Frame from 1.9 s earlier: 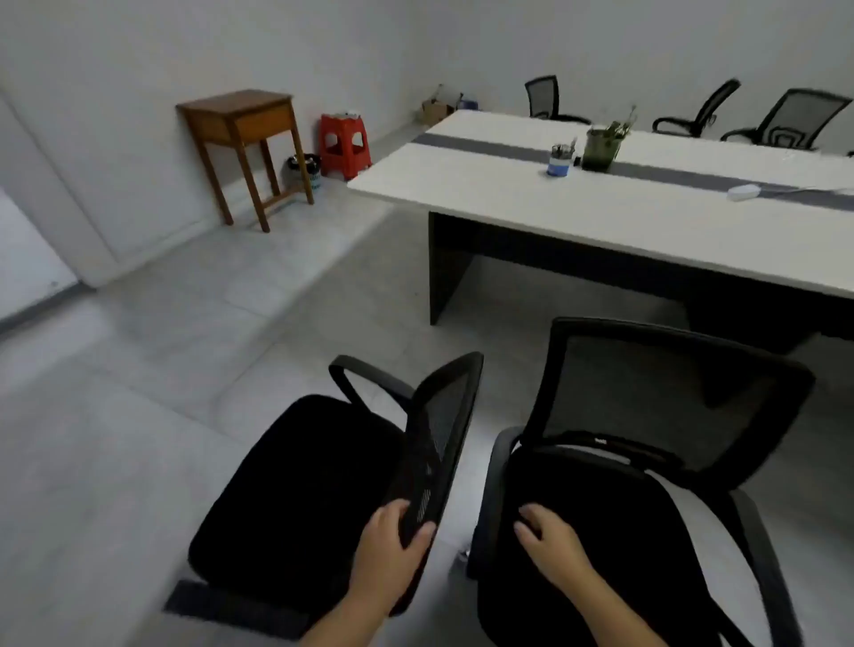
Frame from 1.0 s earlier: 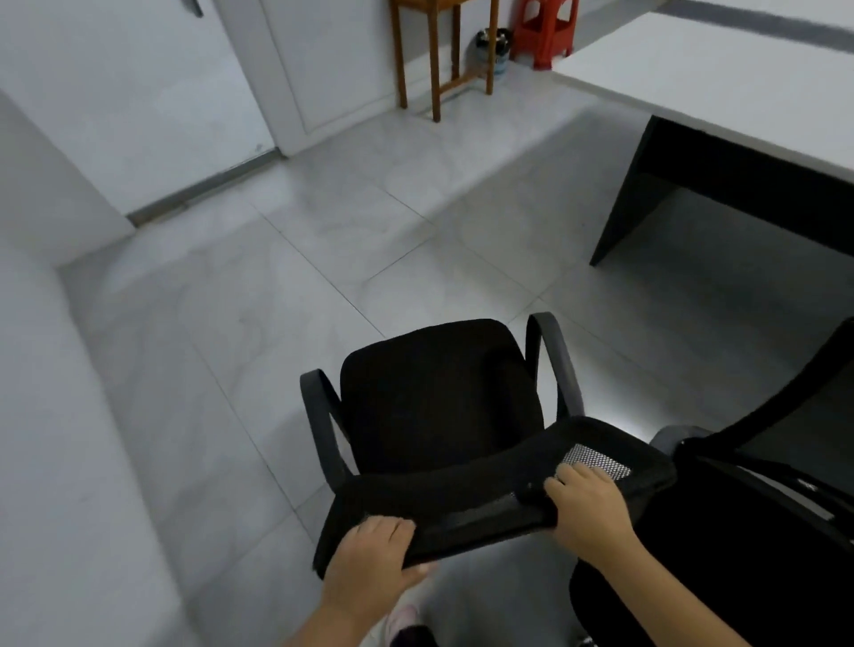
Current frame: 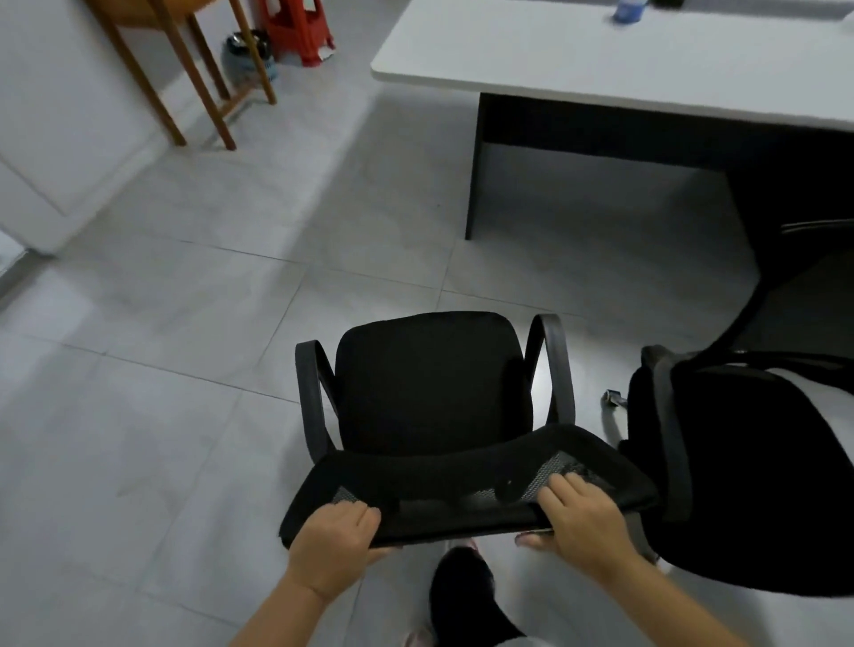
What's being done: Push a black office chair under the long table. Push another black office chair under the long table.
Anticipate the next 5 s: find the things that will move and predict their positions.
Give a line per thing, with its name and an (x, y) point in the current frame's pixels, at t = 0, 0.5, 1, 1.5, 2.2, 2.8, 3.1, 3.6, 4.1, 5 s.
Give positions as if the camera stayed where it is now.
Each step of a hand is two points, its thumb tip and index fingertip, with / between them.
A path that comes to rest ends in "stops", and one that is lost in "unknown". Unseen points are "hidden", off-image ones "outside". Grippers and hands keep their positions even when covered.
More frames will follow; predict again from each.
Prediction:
black mesh office chair: (447, 427) (417, 332) (410, 308) (458, 264) (559, 198) (584, 158) (593, 134) (592, 138) (589, 142) (614, 197)
left hand: (406, 529)/(368, 528) (364, 362)/(345, 381) (308, 351)/(314, 322) (360, 278)/(363, 251) (515, 153)/(501, 174) (547, 159)/(540, 138) (585, 83)/(553, 117) (582, 73)/(562, 95) (595, 98)/(597, 99) (733, 204)/(752, 204)
right hand: (511, 509)/(544, 514) (455, 402)/(482, 380) (398, 389)/(426, 364) (439, 330)/(455, 304) (561, 231)/(583, 220) (623, 173)/(639, 152) (636, 116)/(643, 127) (621, 141)/(637, 123) (625, 136)/(642, 119) (731, 251)/(760, 268)

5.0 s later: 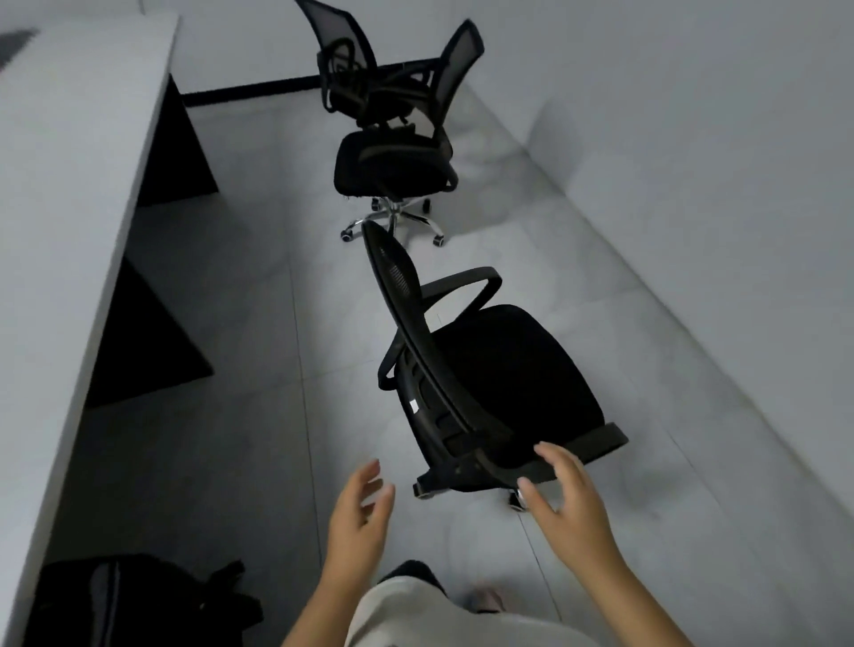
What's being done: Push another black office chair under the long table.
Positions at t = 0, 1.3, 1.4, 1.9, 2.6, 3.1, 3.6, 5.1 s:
black mesh office chair: (480, 380) (538, 333) (562, 339) (691, 332) (776, 310) (744, 317) (600, 304) (182, 273)
left hand: (389, 486)/(386, 463) (557, 361)/(547, 348) (591, 370)/(574, 356) (737, 371)/(714, 359) (828, 366)/(818, 350) (805, 308)/(800, 332) (642, 318)/(643, 325) (211, 274)/(188, 273)
right hand: (518, 483)/(526, 445) (656, 408)/(672, 380) (683, 402)/(701, 378) (800, 363)/(823, 337) (843, 294)/outside (756, 266)/(774, 243) (621, 262)/(629, 238) (209, 223)/(195, 210)

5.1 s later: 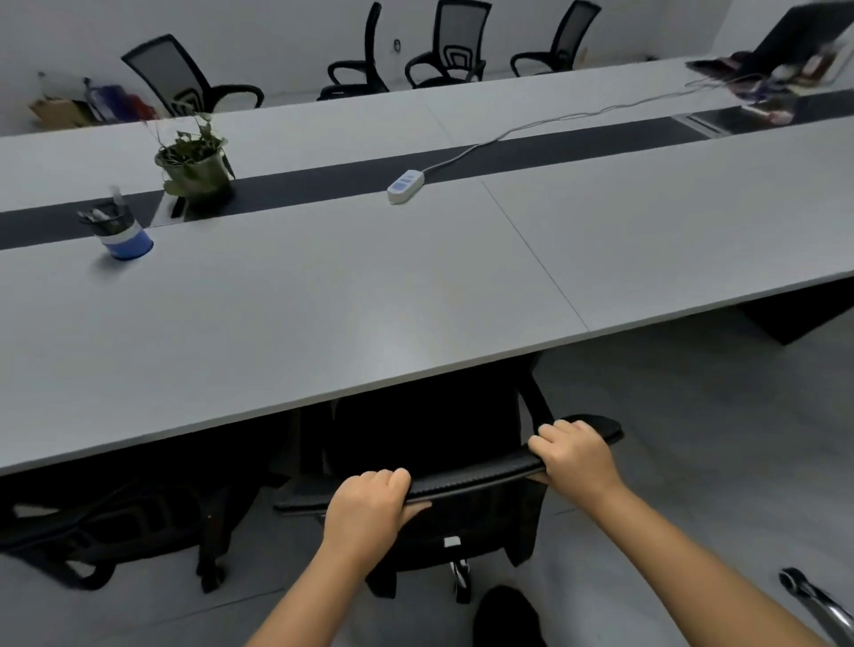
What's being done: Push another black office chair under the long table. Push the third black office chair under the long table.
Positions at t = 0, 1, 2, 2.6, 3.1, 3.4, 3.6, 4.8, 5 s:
black mesh office chair: (434, 474) (444, 433) (463, 434) stops
left hand: (421, 526)/(390, 510) (458, 378)/(423, 406) outside outside unknown
right hand: (548, 477)/(548, 463) (518, 372)/(542, 367) outside outside unknown

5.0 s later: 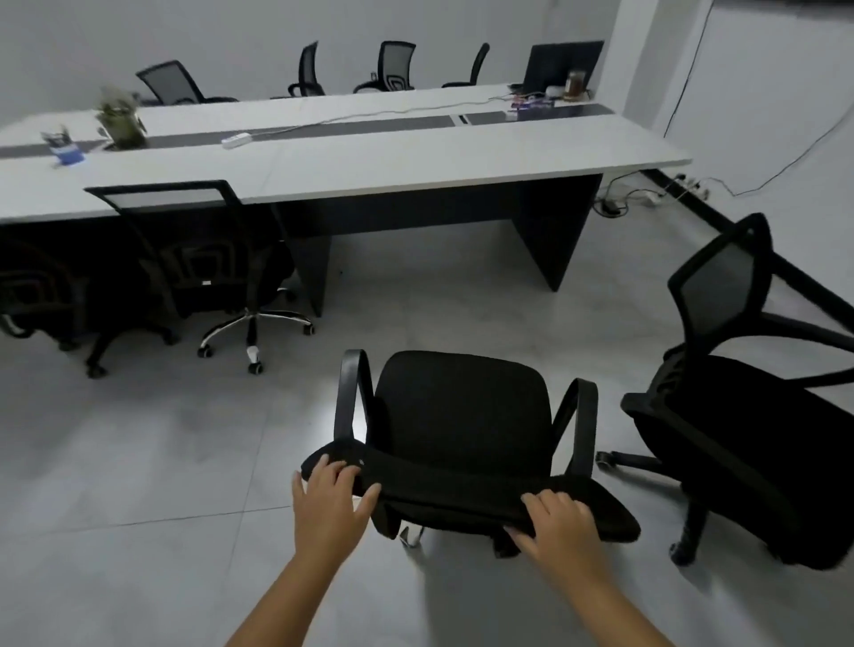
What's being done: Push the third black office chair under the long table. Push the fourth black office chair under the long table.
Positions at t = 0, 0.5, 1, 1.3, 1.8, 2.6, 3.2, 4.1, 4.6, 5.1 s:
black mesh office chair: (464, 447) (467, 446) (434, 387) (425, 364) (414, 312) (384, 269) (372, 273) (374, 312) stops
left hand: (372, 479)/(358, 465) (397, 529)/(380, 500) (405, 383)/(390, 391) (393, 319)/(373, 345) (358, 244)/(344, 271) (347, 188)/(334, 198) (326, 173)/(315, 180) (392, 199)/(399, 194) (455, 262)/(468, 264) (568, 244)/(578, 240)
right hand: (507, 581)/(526, 535) (540, 520)/(540, 489) (497, 405)/(498, 380) (478, 365)/(478, 341) (427, 289)/(432, 270) (409, 205)/(404, 206) (388, 180)/(383, 189) (416, 209)/(426, 206) (452, 305)/(465, 315) (591, 277)/(608, 284)

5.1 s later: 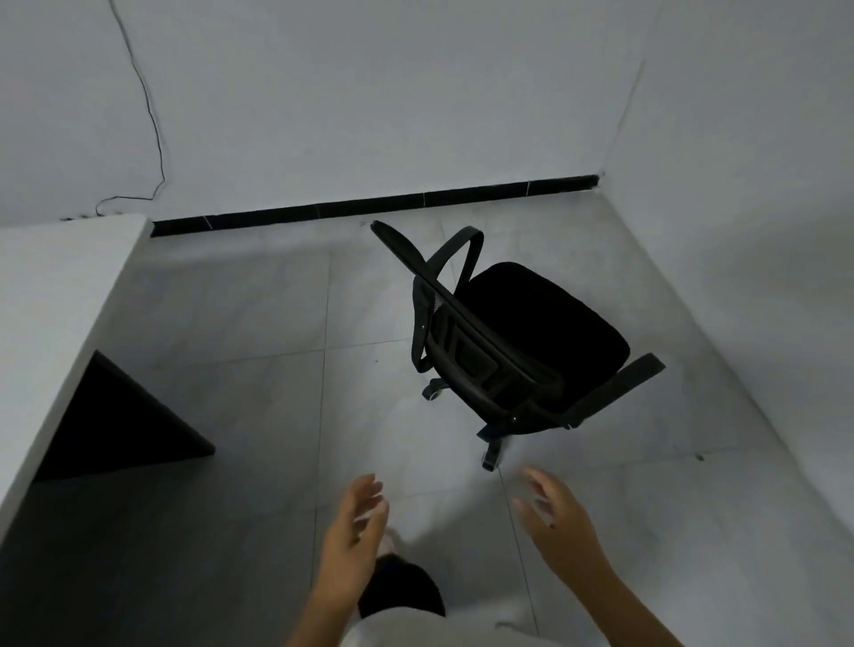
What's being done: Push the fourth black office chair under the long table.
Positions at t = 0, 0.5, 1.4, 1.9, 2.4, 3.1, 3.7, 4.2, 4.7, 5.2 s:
black mesh office chair: (514, 340) (514, 340) (512, 344) (537, 351) (572, 349) (615, 329) (592, 372) (496, 416) (381, 475) (291, 534)
left hand: (380, 508)/(380, 485) (354, 301)/(359, 283) (482, 351)/(485, 325) (596, 400)/(594, 368) (721, 340)/(689, 340) (788, 299)/(740, 357) (750, 308)/(745, 361) (639, 392)/(637, 411) (518, 454)/(497, 477) (403, 547)/(367, 578)
right hand: (512, 498)/(515, 466) (440, 336)/(452, 328) (558, 360)/(585, 362) (661, 387)/(681, 367) (746, 334)/(762, 312) (768, 318)/(768, 292) (668, 275)/(678, 258) (564, 320)/(566, 303) (466, 373)/(447, 353) (391, 400)/(375, 396)

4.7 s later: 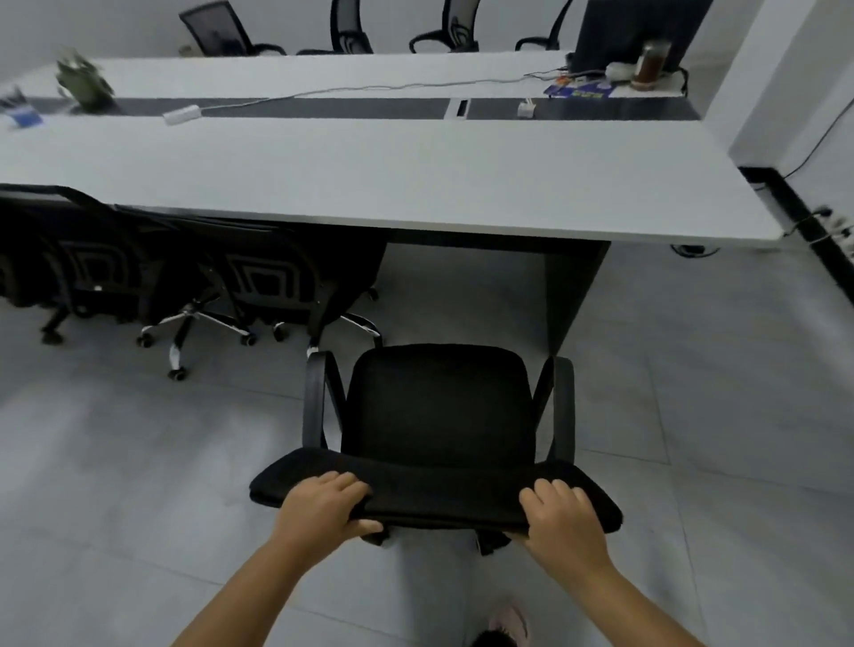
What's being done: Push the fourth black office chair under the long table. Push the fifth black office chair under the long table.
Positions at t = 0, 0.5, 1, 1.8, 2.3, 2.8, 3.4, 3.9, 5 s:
black mesh office chair: (438, 440) (411, 356) (434, 277) (490, 228) (483, 239) (554, 237) (554, 237) hidden hidden
left hand: (382, 564)/(368, 521) (361, 425)/(354, 396) (403, 275)/(386, 299) (471, 207)/(445, 232) (471, 245)/(468, 237) (615, 314)/(628, 309) (797, 310)/(806, 305) outside (842, 120)/(834, 120)
right hand: (511, 561)/(532, 531) (498, 458)/(494, 432) (489, 338)/(499, 319) (532, 212)/(549, 237) (539, 265)/(548, 243) (642, 360)/(661, 361) outside outside outside

